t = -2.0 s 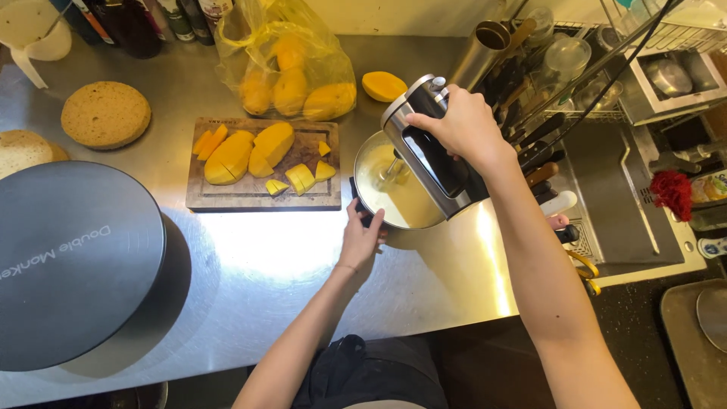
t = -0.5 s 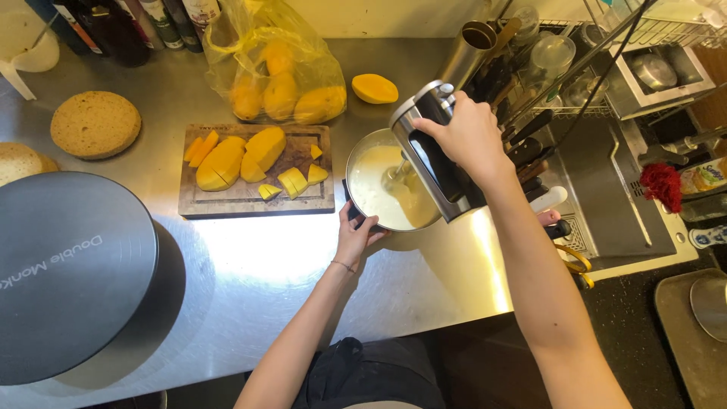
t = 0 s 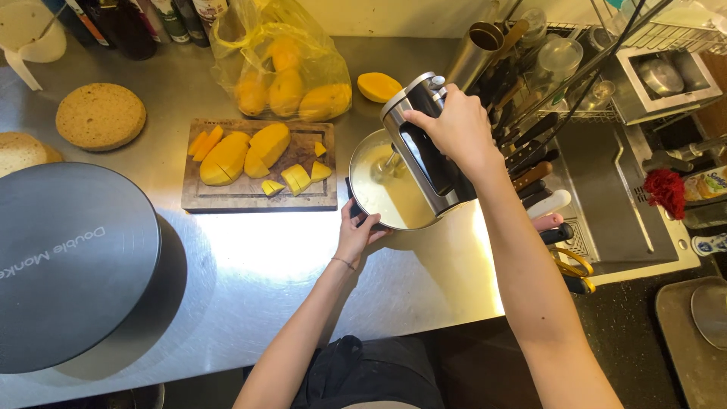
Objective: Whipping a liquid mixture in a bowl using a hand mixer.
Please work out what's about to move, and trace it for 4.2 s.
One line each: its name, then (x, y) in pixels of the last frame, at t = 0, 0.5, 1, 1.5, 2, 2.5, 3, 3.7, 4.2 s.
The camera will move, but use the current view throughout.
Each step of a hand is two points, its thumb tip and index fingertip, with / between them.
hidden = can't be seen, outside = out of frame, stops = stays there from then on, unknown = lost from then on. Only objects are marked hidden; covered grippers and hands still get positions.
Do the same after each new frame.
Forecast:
black and silver hand mixer: (431, 148) (428, 156) (435, 168) (440, 169) (435, 159) (434, 155) (438, 160) (446, 171) (429, 155)
left hand: (376, 216)/(354, 200) (376, 216)/(354, 200) (376, 216)/(354, 199) (376, 216)/(352, 199) (367, 219)/(376, 200) unknown
right hand: (407, 115)/(445, 96) (404, 125)/(440, 111) (406, 141)/(445, 121) (410, 146)/(448, 122) (410, 128)/(446, 115) (409, 126)/(444, 111) (416, 130)/(451, 121) (421, 144)/(458, 127) (407, 123)/(442, 117)

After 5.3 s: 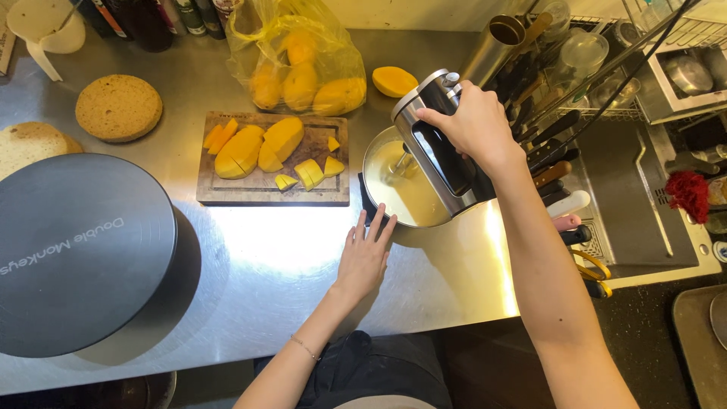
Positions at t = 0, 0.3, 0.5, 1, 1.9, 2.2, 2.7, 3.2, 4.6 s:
black and silver hand mixer: (442, 144) (442, 146) (443, 147) (443, 150) (461, 171) (465, 161) (450, 143) (447, 147) (440, 146)
left hand: (385, 255)/(393, 217) (386, 255)/(393, 217) (385, 255)/(393, 216) (385, 255)/(393, 216) (384, 256)/(394, 216) (384, 256)/(394, 217) (397, 250)/(401, 218) (454, 175)/(470, 166) (364, 245)/(361, 243)
right hand: (420, 112)/(456, 105) (419, 113)/(456, 106) (421, 115)/(456, 108) (421, 120)/(454, 106) (432, 144)/(472, 122) (440, 135)/(476, 120) (429, 110)/(466, 101) (425, 112)/(460, 97) (418, 96)/(441, 100)

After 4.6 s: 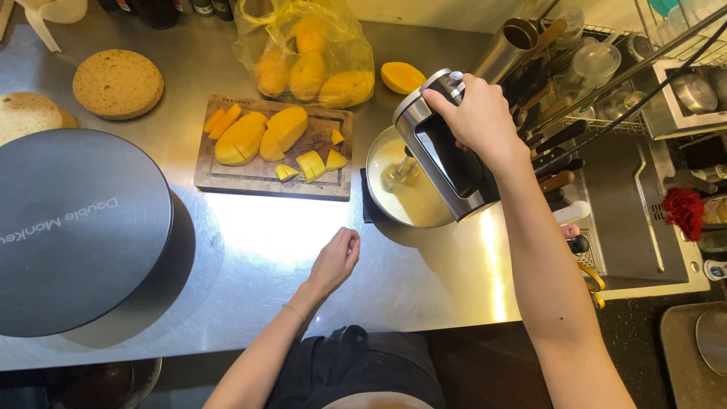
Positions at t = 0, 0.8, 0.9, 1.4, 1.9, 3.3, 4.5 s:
black and silver hand mixer: (445, 147) (449, 153) (449, 153) (451, 154) (449, 155) (456, 161) (457, 151)
right hand: (428, 93)/(449, 99) (430, 101)/(450, 109) (429, 102)/(449, 109) (429, 104)/(453, 111) (427, 104)/(452, 109) (434, 112)/(456, 115) (442, 98)/(467, 106)

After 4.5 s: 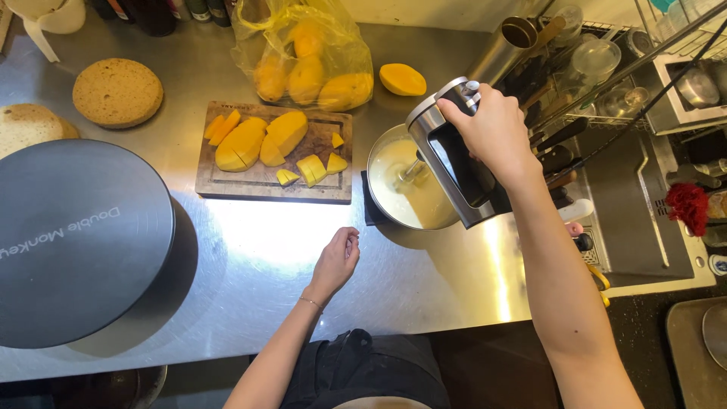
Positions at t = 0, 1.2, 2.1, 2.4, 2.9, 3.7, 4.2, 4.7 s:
black and silver hand mixer: (458, 153) (473, 160) (460, 154) (458, 156) (455, 157) (457, 162) (463, 171) (476, 177)
right hand: (442, 102)/(467, 108) (457, 106)/(484, 114) (446, 102)/(473, 106) (446, 104)/(474, 107) (441, 105)/(465, 111) (441, 110)/(465, 118) (444, 121)/(468, 125) (458, 127)/(482, 132)

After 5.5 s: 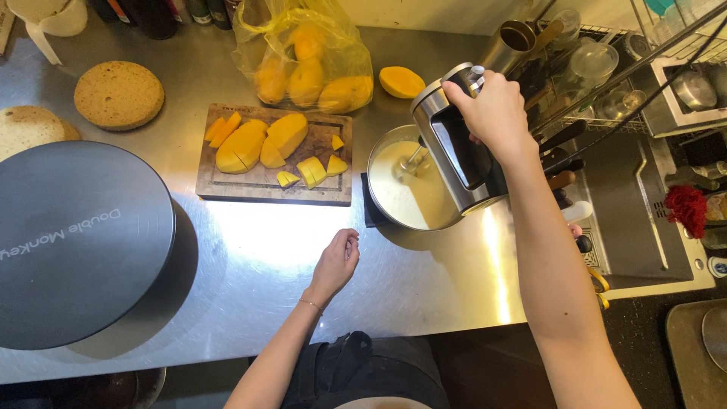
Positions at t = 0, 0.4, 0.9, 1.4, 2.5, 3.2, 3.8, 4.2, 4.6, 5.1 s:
black and silver hand mixer: (458, 141) (449, 141) (464, 172) (471, 169) (466, 174) (451, 151) (455, 163) (465, 178) (458, 161) (450, 153)
right hand: (446, 83)/(468, 94) (433, 85)/(458, 95) (448, 120)/(472, 129) (455, 121)/(475, 126) (451, 123)/(476, 129) (438, 96)/(462, 104) (438, 111)/(461, 117) (447, 126)/(472, 130) (441, 110)/(464, 115) (434, 99)/(459, 107)

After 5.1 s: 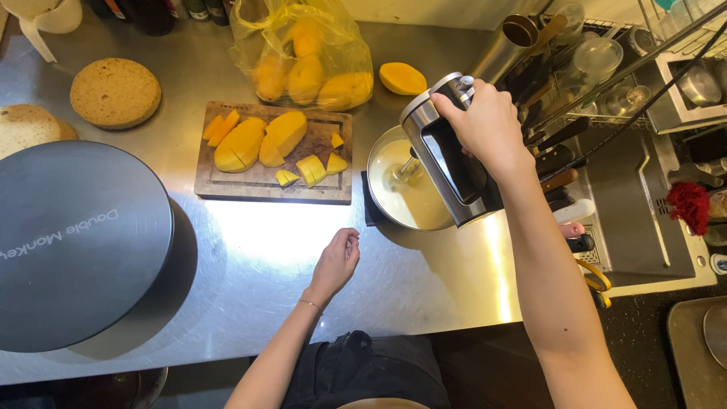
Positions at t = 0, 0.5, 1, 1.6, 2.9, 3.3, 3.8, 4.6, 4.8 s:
black and silver hand mixer: (451, 150) (451, 150) (451, 153) (452, 152) (470, 149) (456, 143) (457, 157) (476, 173) (479, 175)
right hand: (435, 96)/(460, 104) (434, 97)/(458, 104) (433, 99)/(455, 107) (434, 99)/(458, 106) (458, 96)/(489, 98) (447, 87)/(477, 89) (442, 103)/(463, 110) (458, 124)/(476, 127) (466, 121)/(475, 137)

